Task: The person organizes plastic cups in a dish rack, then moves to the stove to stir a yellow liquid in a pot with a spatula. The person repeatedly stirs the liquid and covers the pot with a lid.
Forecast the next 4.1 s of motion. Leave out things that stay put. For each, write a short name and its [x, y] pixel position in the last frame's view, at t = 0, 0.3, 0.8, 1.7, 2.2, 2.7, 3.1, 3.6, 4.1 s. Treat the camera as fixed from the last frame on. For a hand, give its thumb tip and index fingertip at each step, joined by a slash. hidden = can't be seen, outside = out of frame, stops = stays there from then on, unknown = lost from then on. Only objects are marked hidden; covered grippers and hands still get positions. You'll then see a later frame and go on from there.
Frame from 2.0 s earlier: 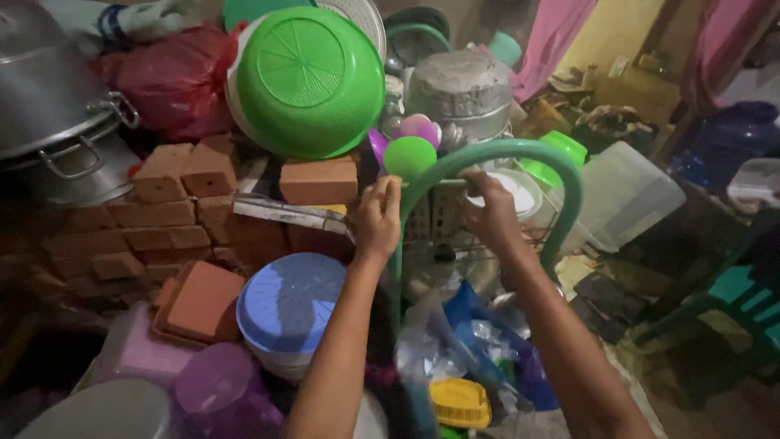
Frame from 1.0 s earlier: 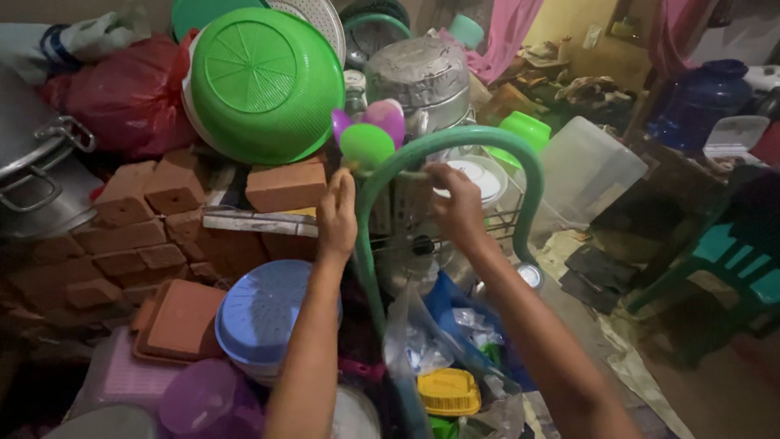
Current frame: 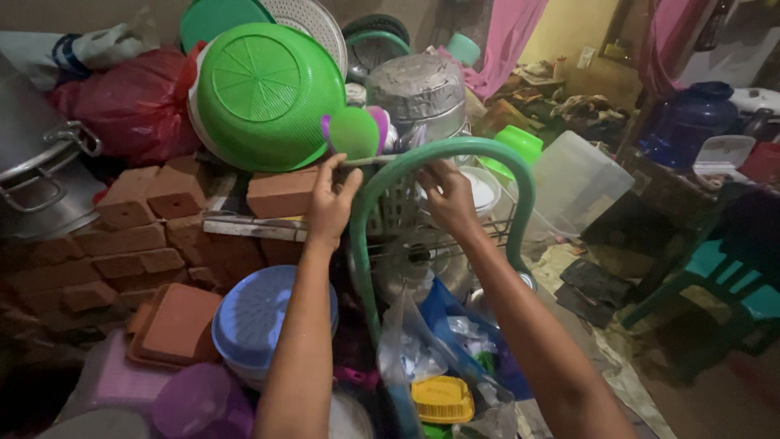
grey utensil basket with plastic ladles: [390, 193] [391, 193] [385, 199] [372, 186] [380, 180] [385, 175] [387, 181] [390, 184] [394, 197]
left hand: [358, 172]/[348, 155] [374, 165]/[357, 155] [359, 181]/[343, 174] [340, 176]/[330, 170] [349, 173]/[340, 162] [355, 175]/[345, 165] [357, 177]/[347, 170] [354, 182]/[345, 172] [362, 183]/[355, 172]
right hand: [422, 176]/[419, 161] [439, 167]/[435, 151] [431, 173]/[424, 166] [411, 187]/[408, 185] [416, 166]/[414, 160] [421, 164]/[419, 156] [430, 169]/[428, 162] [422, 165]/[419, 152] [425, 178]/[425, 170]

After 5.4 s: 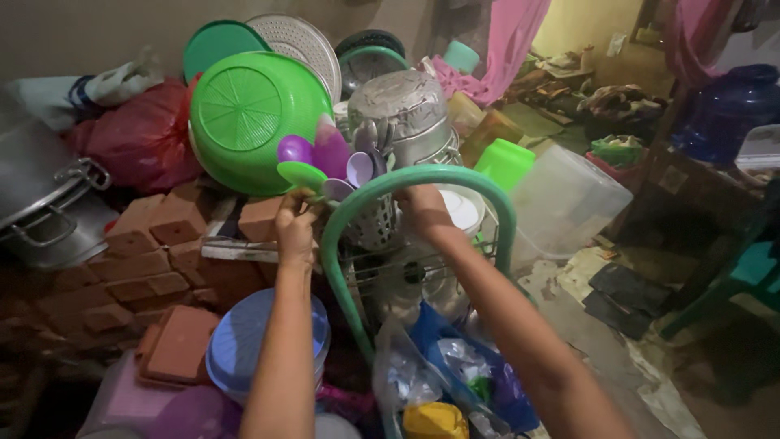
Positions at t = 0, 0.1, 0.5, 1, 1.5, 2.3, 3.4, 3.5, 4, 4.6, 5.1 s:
grey utensil basket with plastic ladles: [363, 210] [366, 211] [378, 207] [376, 213] [372, 216] [380, 238] [333, 254] [333, 254] [333, 254] hidden hidden
left hand: [320, 204]/[311, 193] [323, 204]/[313, 193] [341, 212]/[333, 199] [316, 215]/[320, 201] [349, 201]/[324, 180] [335, 223]/[337, 229] [300, 271]/[280, 246] [298, 275]/[278, 250] [384, 436]/[365, 392] outside outside
right hand: [402, 203]/[397, 195] [408, 206]/[403, 192] [423, 192]/[420, 187] [415, 205]/[410, 195] [405, 202]/[398, 192] [420, 212]/[420, 189] [374, 258]/[395, 218] [372, 259]/[393, 218] outside/[423, 397] outside outside

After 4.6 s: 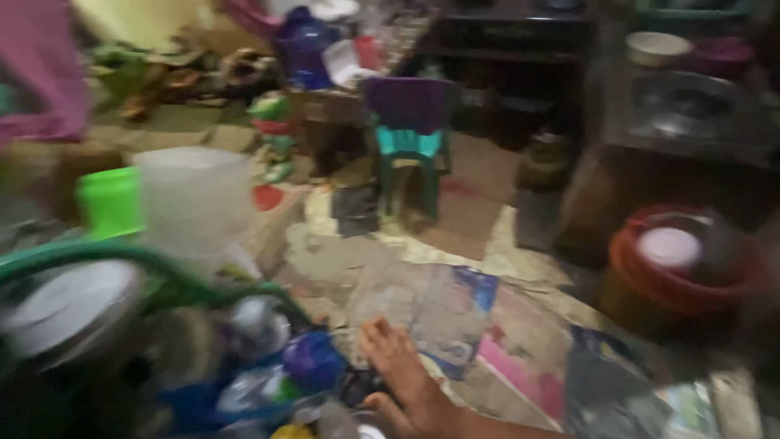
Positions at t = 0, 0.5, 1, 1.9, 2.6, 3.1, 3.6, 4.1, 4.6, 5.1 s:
left hand: [379, 422]/[354, 392] [525, 391]/[503, 359] [671, 359]/[645, 317] [588, 211]/[569, 185] [579, 162]/[561, 140] [578, 150]/[570, 143] [550, 114]/[542, 96] [516, 97]/[517, 90] [542, 72]/[540, 64] [550, 60]/[545, 59]
right hand: [371, 402]/[369, 341] [585, 388]/[583, 337] [749, 362]/[753, 318] [617, 220]/[633, 191] [608, 145]/[614, 125] [607, 134]/[616, 122] [569, 89]/[579, 77] [536, 106]/[542, 96] [558, 65]/[567, 54] [563, 69]/[573, 59]

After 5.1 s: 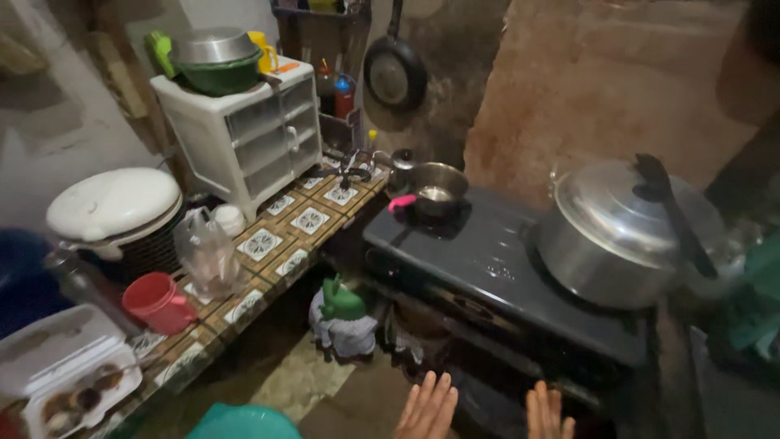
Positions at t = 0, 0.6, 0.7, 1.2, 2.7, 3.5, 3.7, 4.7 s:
aluminium pot lid with black knob: [636, 210] [636, 210] [636, 210] [636, 210] [642, 193] [657, 187] [664, 162] [584, 137]
black spatula: [676, 216] [676, 216] [676, 216] [676, 216] [754, 207] outside outside [642, 230]
left hand: [459, 428]/[453, 388] [470, 311]/[465, 267] [467, 299]/[463, 261] [521, 263]/[531, 232] [662, 174]/[665, 168] [665, 157]/[667, 152] [652, 129]/[652, 122] [571, 127]/[567, 120]
right hand: [504, 422]/[534, 385] [498, 297]/[534, 270] [491, 285]/[526, 264] [526, 254]/[562, 231] outside outside outside [680, 214]/[687, 210]

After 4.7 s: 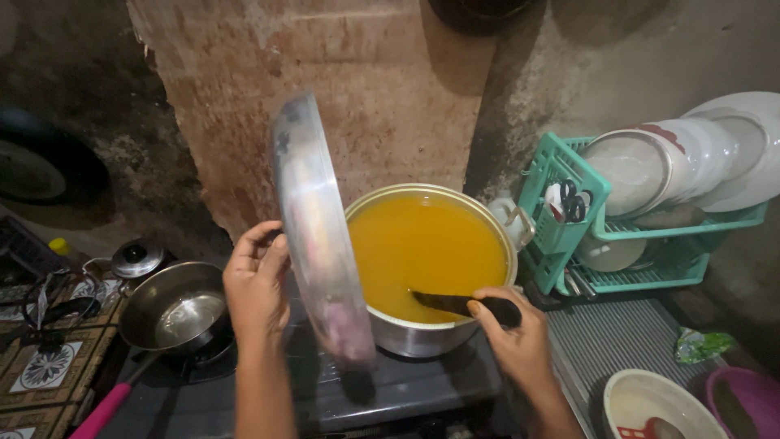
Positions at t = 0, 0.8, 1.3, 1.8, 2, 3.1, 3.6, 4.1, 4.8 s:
aluminium pot lid with black knob: [317, 232] [281, 276] [327, 284] [328, 278] [326, 281] stops
black spatula: [448, 304] [428, 291] [442, 275] [482, 271] [490, 272] [426, 303] [428, 288] [468, 275] [498, 289]
left hand: [283, 236]/[276, 222] [236, 280]/[228, 264] [293, 278]/[288, 269] [297, 273]/[291, 262] [296, 275]/[291, 264] [306, 286]/[295, 266] [386, 323]/[372, 288] [403, 334]/[386, 295] [418, 340]/[403, 301]
right hand: [475, 305]/[480, 294] [443, 292]/[449, 281] [453, 278]/[462, 266] [491, 274]/[502, 263] [499, 274]/[510, 264] [437, 302]/[443, 293] [442, 289]/[451, 279] [483, 275]/[492, 268] [512, 289]/[520, 281]

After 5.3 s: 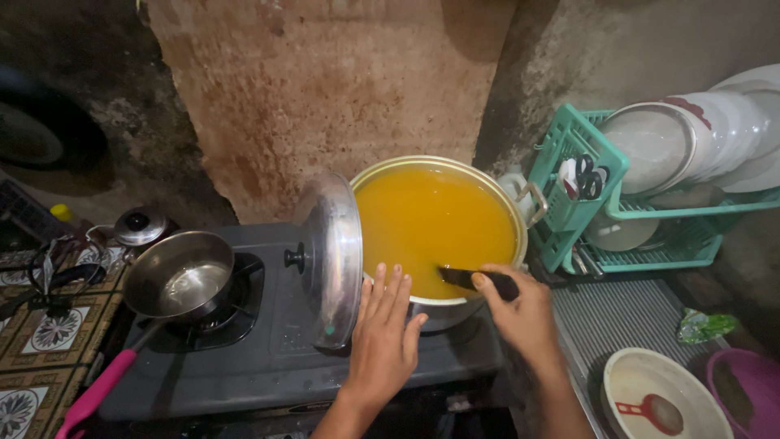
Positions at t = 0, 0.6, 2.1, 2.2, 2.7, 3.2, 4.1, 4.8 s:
black spatula: [461, 278] [430, 271] [496, 267] [489, 270] [445, 278] [433, 269] [501, 252] [484, 268]
right hand: [477, 277]/[485, 266] [451, 270]/[457, 261] [510, 273]/[520, 263] [503, 276]/[513, 265] [463, 281]/[470, 271] [452, 269]/[460, 262] [518, 253]/[526, 247] [502, 265]/[510, 257]

